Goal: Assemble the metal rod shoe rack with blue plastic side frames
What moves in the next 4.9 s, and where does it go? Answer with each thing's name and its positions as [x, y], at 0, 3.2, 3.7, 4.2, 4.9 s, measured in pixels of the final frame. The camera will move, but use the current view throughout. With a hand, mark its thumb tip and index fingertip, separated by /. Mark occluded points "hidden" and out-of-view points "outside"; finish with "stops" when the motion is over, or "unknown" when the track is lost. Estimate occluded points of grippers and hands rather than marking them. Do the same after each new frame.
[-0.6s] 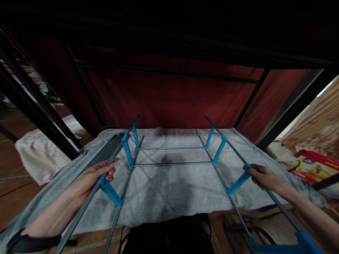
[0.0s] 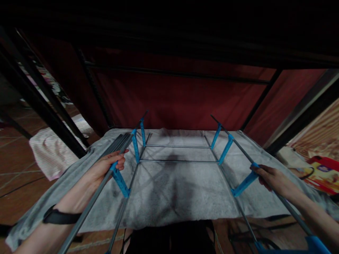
gray metal rod: hidden hidden [169, 175] [172, 155] [167, 139]
right hand: [253, 168]/[253, 174] [199, 183]/[196, 176] [202, 153]/[200, 152] [202, 137]/[202, 136] [200, 132]/[200, 131]

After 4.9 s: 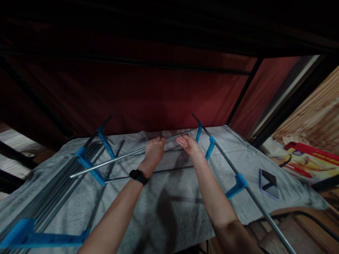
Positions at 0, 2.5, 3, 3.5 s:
metal shoe rack frame with blue plastic brackets: [162, 176] [164, 175] [158, 176] [152, 176]
gray metal rod: [140, 150] [146, 132] [148, 133] [152, 132]
left hand: [161, 145]/[165, 141] [158, 132]/[160, 123] unknown
right hand: [182, 136]/[182, 135] [193, 141]/[198, 134] [129, 135]/[121, 127] [106, 136]/[99, 133]

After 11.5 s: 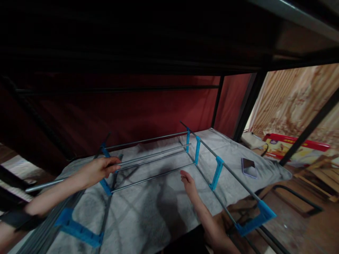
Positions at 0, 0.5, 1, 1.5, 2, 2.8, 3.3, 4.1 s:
gray metal rod: hidden [139, 161] [140, 161] [142, 161] [151, 158] [159, 150] [158, 152] [158, 149]
right hand: [183, 178]/[181, 173] [188, 151]/[187, 149] [186, 146]/[185, 144] [183, 149]/[183, 147] [181, 144]/[181, 143] [172, 150]/[174, 150] [170, 149]/[171, 150] [169, 147]/[171, 147]

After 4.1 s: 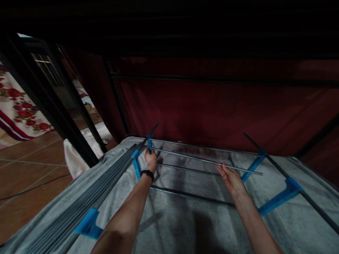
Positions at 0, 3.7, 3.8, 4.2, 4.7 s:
gray metal rod: [204, 160] [196, 153] stops
left hand: [153, 150]/[151, 146] [253, 164]/[250, 165] stops

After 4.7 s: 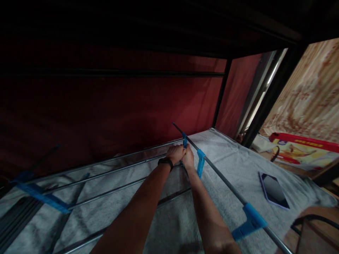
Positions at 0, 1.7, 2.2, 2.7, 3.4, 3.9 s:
metal shoe rack frame with blue plastic brackets: [156, 203] [150, 206] [138, 219] [118, 238] [122, 231] [123, 230]
gray metal rod: [130, 165] [123, 166] [115, 176] [121, 175] [128, 172] [129, 170]
left hand: [185, 150]/[182, 152] [181, 153]/[183, 149] [136, 178]/[144, 175] outside [22, 183]/[24, 187] [24, 176]/[39, 179]
right hand: [184, 150]/[183, 147] [181, 153]/[181, 147] [180, 161]/[185, 152] [92, 183]/[88, 173] [98, 173]/[89, 168] [101, 172]/[91, 167]

